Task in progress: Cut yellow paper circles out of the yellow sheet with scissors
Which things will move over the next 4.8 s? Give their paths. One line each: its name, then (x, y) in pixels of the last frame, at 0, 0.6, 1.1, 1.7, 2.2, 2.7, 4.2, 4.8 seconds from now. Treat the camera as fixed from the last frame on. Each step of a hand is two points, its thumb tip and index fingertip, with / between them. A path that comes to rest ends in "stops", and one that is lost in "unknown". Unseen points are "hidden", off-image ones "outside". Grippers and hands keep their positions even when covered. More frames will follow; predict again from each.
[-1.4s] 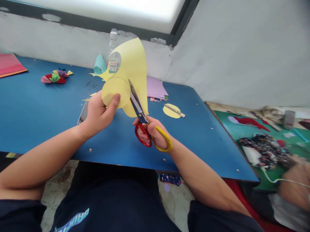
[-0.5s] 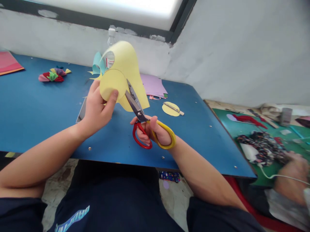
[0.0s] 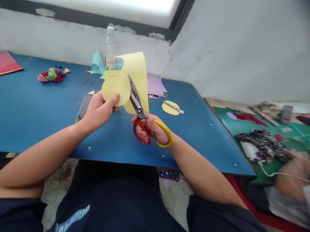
yellow paper sheet with cutouts: (137, 74) (139, 76) (141, 77) (141, 76) (142, 72) (143, 71) (143, 80) (143, 80)
left hand: (123, 93)/(117, 103) (126, 97)/(117, 108) (129, 99)/(119, 110) (125, 99)/(119, 109) (124, 97)/(116, 108) (122, 96)/(114, 109) (117, 92)/(111, 105) (115, 88)/(110, 102)
right hand: (149, 116)/(132, 122) (142, 120)/(133, 121) (142, 122)/(132, 121) (143, 122)/(134, 121) (142, 124)/(135, 122) (142, 125)/(135, 123) (143, 126)/(137, 125) (142, 126)/(137, 126)

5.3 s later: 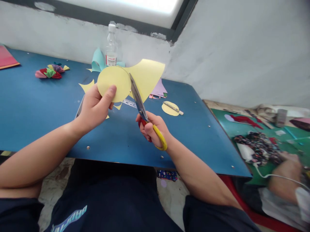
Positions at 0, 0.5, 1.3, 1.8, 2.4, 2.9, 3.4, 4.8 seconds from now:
yellow paper sheet with cutouts: (146, 78) (148, 83) (148, 83) (148, 84) (148, 85) (148, 86) (148, 91) (148, 96)
left hand: (118, 84)/(112, 99) (122, 88)/(113, 103) (119, 90)/(112, 103) (112, 87)/(109, 98) (111, 82)/(109, 97) (112, 84)/(109, 98) (120, 88)/(112, 100) (113, 84)/(108, 100)

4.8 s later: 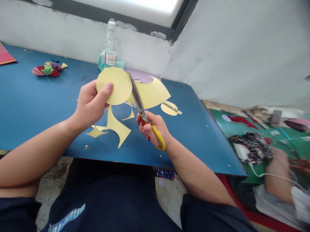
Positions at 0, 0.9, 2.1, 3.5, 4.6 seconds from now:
yellow paper sheet with cutouts: (148, 95) (108, 123) (104, 125) (107, 127) hidden
left hand: (112, 82)/(107, 98) (114, 81)/(108, 97) (116, 87)/(105, 98) (112, 82)/(107, 96) unknown

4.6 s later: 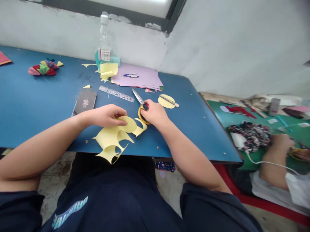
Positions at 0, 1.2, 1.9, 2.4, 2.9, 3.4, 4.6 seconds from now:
yellow paper sheet with cutouts: hidden (122, 139) (122, 140) (122, 139) (119, 132) (111, 113) (106, 95)
yellow paper circle: hidden (146, 98) (168, 96) (171, 95) (169, 98) stops
right hand: (142, 110)/(143, 106) (150, 97)/(150, 97) (165, 101)/(170, 99) (168, 99)/(172, 101) (134, 126)/(130, 106) (110, 118)/(110, 104) (111, 91)/(106, 93)

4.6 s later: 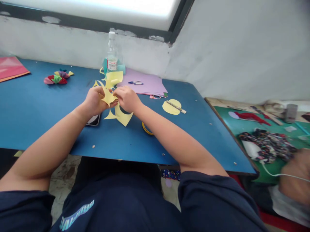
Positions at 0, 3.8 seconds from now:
yellow paper sheet with cutouts: (113, 101) (109, 74)
left hand: (109, 86)/(112, 88) (122, 93)/(122, 87)

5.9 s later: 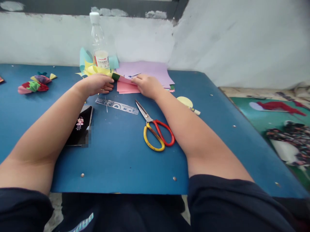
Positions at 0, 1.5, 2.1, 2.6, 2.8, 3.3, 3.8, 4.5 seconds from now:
left hand: (118, 79)/(115, 81) (113, 85)/(114, 86) stops
right hand: (138, 84)/(130, 82) (132, 89)/(131, 86) (133, 86)/(133, 87) (134, 87)/(133, 86) (133, 85)/(133, 86) (131, 84)/(135, 84) (133, 83)/(135, 84) (132, 88)/(133, 88)

